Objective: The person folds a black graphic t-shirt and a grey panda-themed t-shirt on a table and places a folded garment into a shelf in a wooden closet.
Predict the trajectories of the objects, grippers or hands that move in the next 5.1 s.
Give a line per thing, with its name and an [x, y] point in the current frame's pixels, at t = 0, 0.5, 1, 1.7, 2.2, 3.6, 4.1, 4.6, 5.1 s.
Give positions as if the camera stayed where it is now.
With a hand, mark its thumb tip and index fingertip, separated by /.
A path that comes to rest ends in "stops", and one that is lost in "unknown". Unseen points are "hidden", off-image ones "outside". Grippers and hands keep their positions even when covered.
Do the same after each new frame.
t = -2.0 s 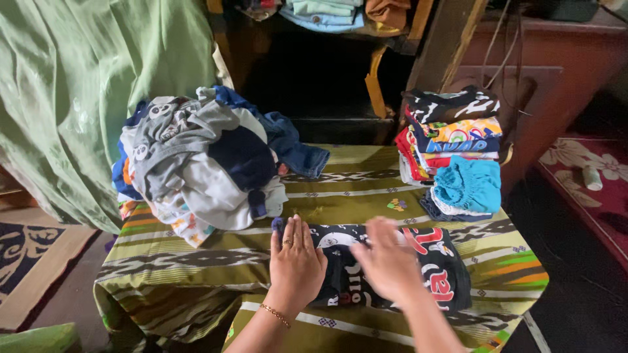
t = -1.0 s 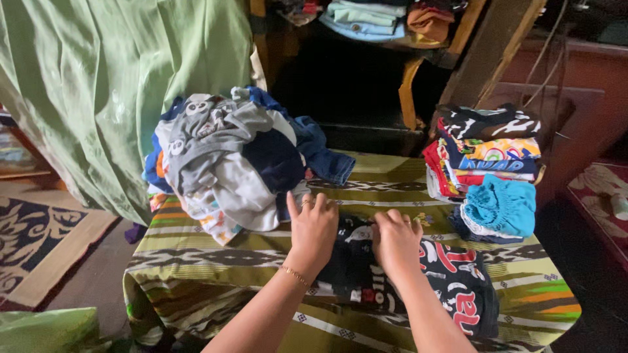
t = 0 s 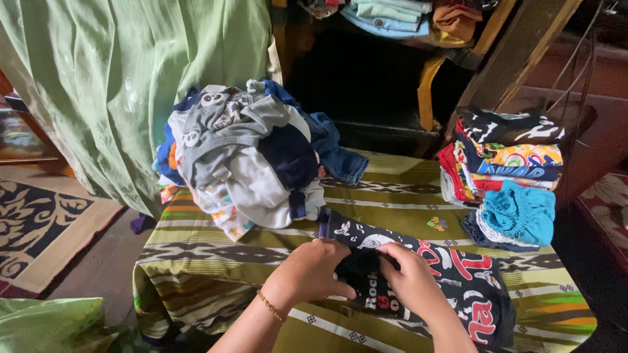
black graphic t-shirt: [407, 279] [409, 280] [410, 274] [408, 275] [408, 275] [392, 270] [384, 268] [382, 266] [378, 266]
left hand: [348, 294]/[342, 263] [350, 232]/[341, 213] [340, 225]/[340, 212] [355, 250]/[353, 223] [373, 236]/[377, 216] [420, 279]/[415, 238] [435, 275]/[430, 246] [443, 280]/[434, 246] [445, 286]/[444, 251]
right hand: [380, 263]/[378, 253] [372, 256]/[380, 229] [377, 248]/[386, 229] [397, 258]/[416, 233] [447, 262]/[441, 240] [418, 268]/[418, 236] [452, 267]/[457, 241] [465, 271]/[484, 265] [462, 276]/[483, 230]

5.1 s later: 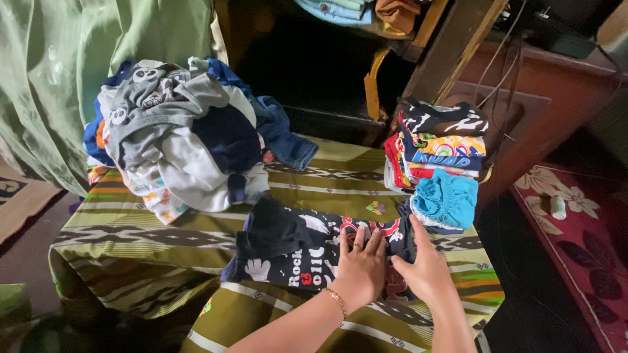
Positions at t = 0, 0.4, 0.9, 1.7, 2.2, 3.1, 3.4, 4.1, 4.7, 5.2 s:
black graphic t-shirt: [320, 250] [311, 251] [308, 251] [302, 252] [304, 252] [305, 251] [307, 251] [323, 244] stops
left hand: [380, 268]/[381, 236] [368, 258]/[366, 219] [358, 263]/[367, 233] [357, 262]/[354, 242] [353, 262]/[352, 247] [356, 278]/[355, 246] [357, 280]/[356, 249] [367, 279]/[365, 269] [368, 275]/[361, 245] [374, 281]/[372, 251]
right hand: [394, 258]/[414, 215] [377, 253]/[394, 213] [388, 248]/[385, 228] [362, 239]/[366, 217] [361, 245]/[365, 223] [376, 247]/[382, 230] [376, 247]/[376, 226] [368, 237]/[379, 216] [372, 244]/[380, 219] [388, 251]/[399, 227]

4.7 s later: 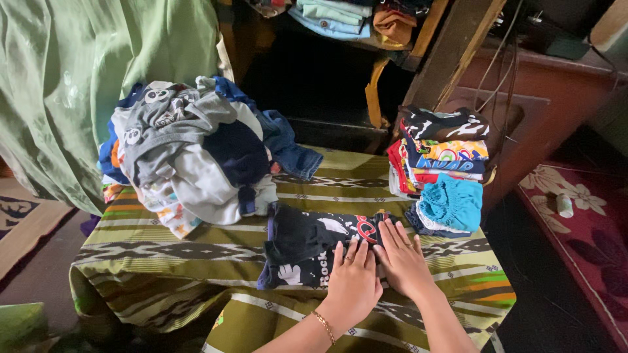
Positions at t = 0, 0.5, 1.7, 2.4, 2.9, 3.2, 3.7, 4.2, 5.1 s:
black graphic t-shirt: [330, 250] [332, 250] [311, 250] [310, 252] [309, 249] [310, 251] [318, 250] [328, 249] [318, 249]
left hand: [376, 280]/[368, 250] [382, 285]/[379, 256] [342, 245]/[347, 228] [342, 256]/[340, 232] [342, 259]/[336, 232] [341, 258]/[337, 231] [347, 273]/[338, 240] [359, 275]/[351, 238] [329, 271]/[336, 240]
right hand: [378, 248]/[385, 224] [394, 255]/[404, 231] [366, 253]/[365, 233] [345, 236]/[346, 216] [346, 243]/[348, 221] [349, 254]/[346, 226] [360, 252]/[371, 228] [369, 256]/[385, 218] [346, 274]/[352, 236]

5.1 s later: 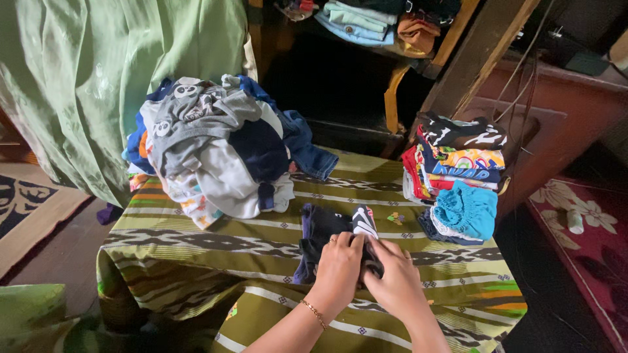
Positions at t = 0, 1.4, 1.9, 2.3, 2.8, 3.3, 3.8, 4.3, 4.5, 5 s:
black graphic t-shirt: [339, 246] [334, 248] [340, 246] [341, 248] [362, 245] [349, 237] [349, 237] [350, 236] [350, 239] [351, 246]
left hand: [350, 268]/[358, 239] [352, 251]/[348, 222] [355, 238]/[355, 220] [349, 257]/[344, 235] [367, 259]/[360, 240] [342, 247]/[343, 218] [342, 240]/[345, 216] [359, 230]/[347, 212] [356, 229]/[347, 212] [342, 260]/[334, 227]
right hand: [367, 272]/[373, 236] [356, 236]/[357, 220] [359, 259]/[367, 228] [369, 256]/[379, 233] [384, 248]/[395, 221] [366, 248]/[363, 222] [349, 256]/[356, 223] [344, 265]/[354, 224] [347, 262]/[357, 225] [336, 226]/[340, 209]

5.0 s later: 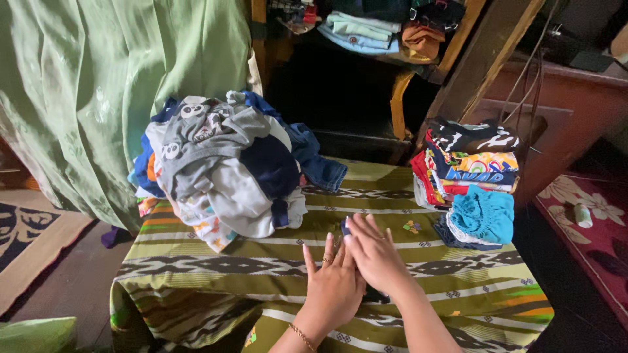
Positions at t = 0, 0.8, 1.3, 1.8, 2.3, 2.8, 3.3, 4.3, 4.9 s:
black graphic t-shirt: [368, 258] [367, 259] [367, 261] [370, 258] [370, 256] [373, 256] [376, 249] [383, 237] [411, 164]
left hand: [360, 274]/[348, 239] [368, 283]/[347, 250] [373, 294]/[370, 270] [373, 291]/[371, 268] [361, 254]/[358, 228] [363, 258]/[362, 238] [363, 256]/[362, 234] [382, 254]/[358, 220] [401, 184]/[410, 157]
right hand: [350, 238]/[352, 219] [352, 234]/[344, 219] [342, 233]/[342, 210] [350, 228]/[347, 206] [377, 254]/[380, 231] [384, 258]/[391, 234] [388, 255]/[401, 225] [397, 259]/[400, 233] [439, 182]/[434, 154]

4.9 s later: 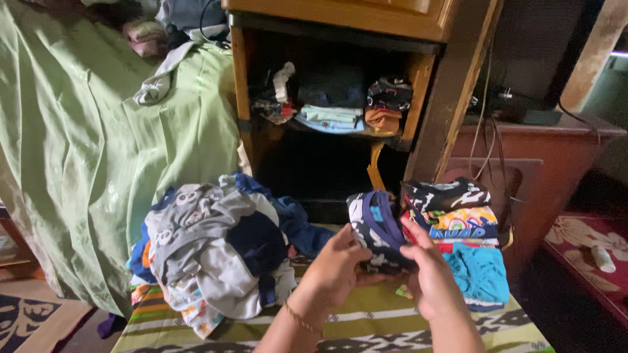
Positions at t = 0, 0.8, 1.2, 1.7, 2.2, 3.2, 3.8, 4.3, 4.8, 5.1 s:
black graphic t-shirt: [378, 231] [399, 95] [393, 77] [388, 84] [386, 82] [384, 84] [386, 83] [385, 84] [382, 78] [382, 78]
left hand: [367, 253]/[375, 225] [388, 107]/[391, 102] [385, 85]/[378, 76] [378, 93]/[379, 83] [375, 106]/[376, 92] [374, 119]/[370, 86] [379, 131]/[376, 97] [375, 140]/[373, 105] [373, 152]/[370, 122] [360, 181]/[355, 151]
right hand: [407, 248]/[401, 219] [419, 100]/[423, 87] [412, 77]/[416, 74] [403, 91]/[404, 84] [404, 97]/[413, 78] [399, 116]/[393, 92] [401, 121]/[398, 96] [396, 129]/[396, 104] [390, 144]/[386, 121] [377, 165]/[375, 143]

